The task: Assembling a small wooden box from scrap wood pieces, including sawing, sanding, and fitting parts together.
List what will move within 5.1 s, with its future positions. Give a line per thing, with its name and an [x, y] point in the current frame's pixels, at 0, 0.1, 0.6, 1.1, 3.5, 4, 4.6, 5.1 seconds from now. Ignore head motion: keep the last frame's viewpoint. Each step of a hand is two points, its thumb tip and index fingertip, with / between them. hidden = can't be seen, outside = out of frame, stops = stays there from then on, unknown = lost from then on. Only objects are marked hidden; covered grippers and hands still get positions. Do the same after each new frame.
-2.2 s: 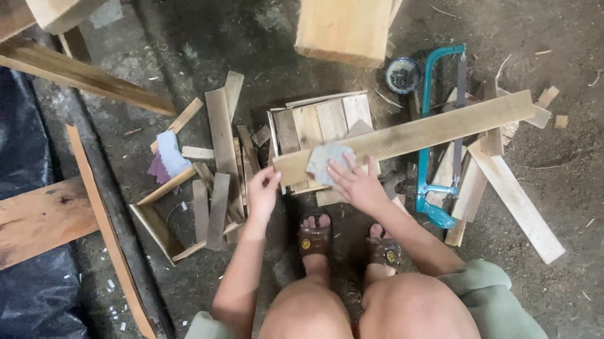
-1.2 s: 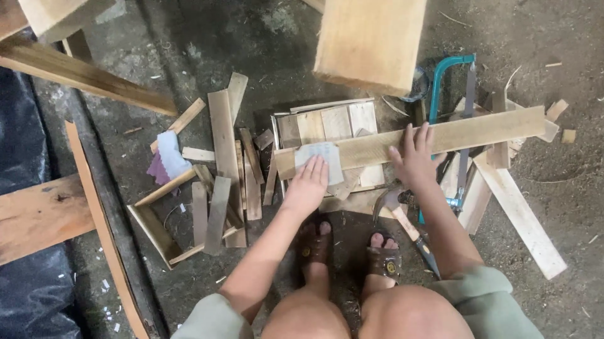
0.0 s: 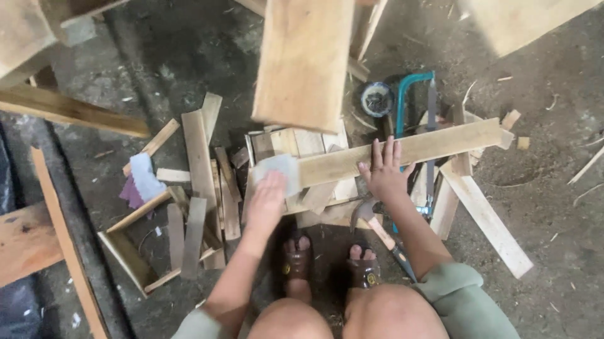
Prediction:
sandpaper piece with grey back and maroon face: [277, 175] [255, 175] [264, 166] hidden [341, 168] [323, 185] [417, 147] [407, 147]
left hand: [277, 192]/[284, 178] [262, 195]/[266, 179] [279, 199]/[280, 167] [282, 202]/[274, 192] [267, 207]/[268, 211] [261, 202]/[263, 206] stops
right hand: [360, 162]/[375, 141] [360, 162]/[375, 141] [359, 163]/[374, 140] [387, 156]/[403, 136] [351, 186]/[347, 179] [340, 190]/[335, 182] [406, 158]/[426, 163] [401, 167]/[396, 152]

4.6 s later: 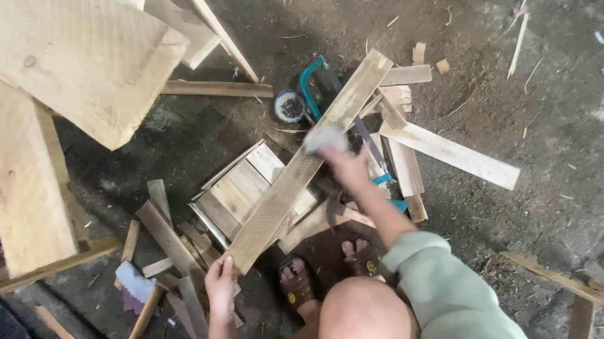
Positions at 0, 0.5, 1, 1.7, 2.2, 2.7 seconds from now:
long wooden plank: [310, 162] [307, 168] [290, 186] [264, 214] [260, 217] [259, 218]
sandpaper piece with grey back and maroon face: [326, 141] [324, 143] [288, 185] [302, 149] [281, 192] [306, 162]
right hand: [317, 158]/[346, 148] [330, 162]/[318, 152] [309, 204]/[288, 197] [317, 164]/[303, 158] [306, 201]/[283, 199] [326, 159]/[308, 173]

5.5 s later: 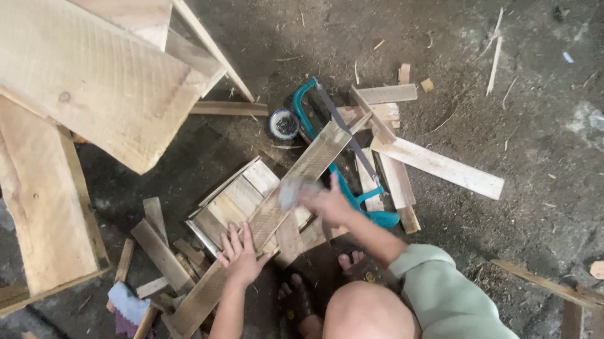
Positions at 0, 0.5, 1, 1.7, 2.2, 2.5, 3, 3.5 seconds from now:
long wooden plank: [261, 229] [266, 220] [265, 223] [264, 224] [263, 224] [262, 224] [254, 266] [265, 257]
sandpaper piece with grey back and maroon face: [297, 193] [298, 186] [312, 160] [374, 122] [368, 147] [377, 151] [369, 153] [290, 230]
left hand: [271, 251]/[242, 219] [273, 251]/[247, 220] [272, 251]/[247, 220] [272, 252]/[246, 221] [272, 252]/[247, 222] [246, 255]/[244, 229] [249, 257]/[243, 267] [252, 254]/[251, 266]
right hand: [323, 193]/[303, 193] [309, 205]/[290, 197] [346, 162]/[321, 162] [378, 133]/[378, 134] [381, 162]/[375, 160] [390, 166]/[386, 174] [381, 167]/[375, 162] [297, 235]/[293, 224]

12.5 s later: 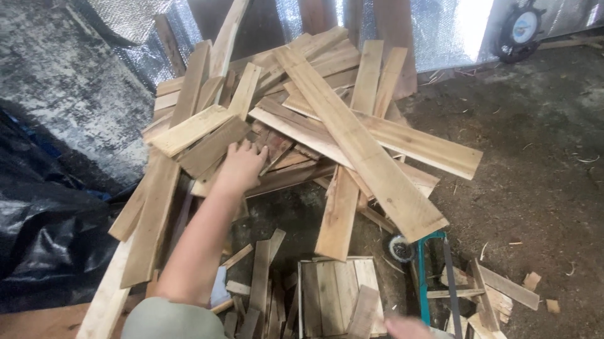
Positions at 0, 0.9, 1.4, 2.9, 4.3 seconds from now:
short wide dark wooden board: [213, 148] [207, 146] [202, 144] [359, 304] [377, 274]
left hand: [258, 185]/[267, 146] [260, 138]/[253, 131] [144, 109]/[145, 139] [309, 319]/[310, 312] outside
right hand: outside/[378, 306] [353, 238]/[329, 229] [345, 245]/[321, 227] [374, 297]/[377, 303] [395, 271]/[398, 282]

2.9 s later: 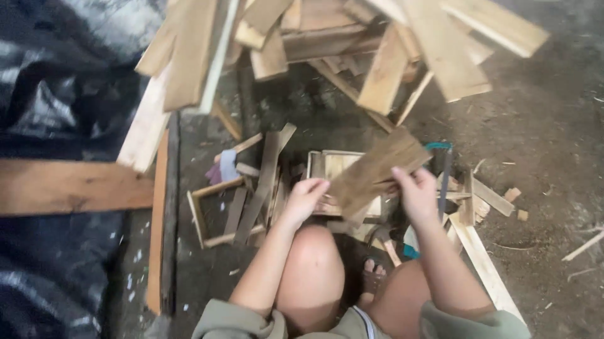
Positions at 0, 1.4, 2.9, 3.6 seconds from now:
short wide dark wooden board: [377, 174] [395, 157] [356, 197] [333, 195]
open wooden box frame: [225, 212] [215, 207] [346, 204] [349, 194]
left hand: [329, 182]/[328, 180] [207, 236]/[196, 240] [319, 214]/[305, 209] [312, 208]/[302, 209]
right hand: [395, 168]/[396, 174] [414, 154]/[414, 164] [368, 180]/[366, 188] [345, 183]/[345, 192]

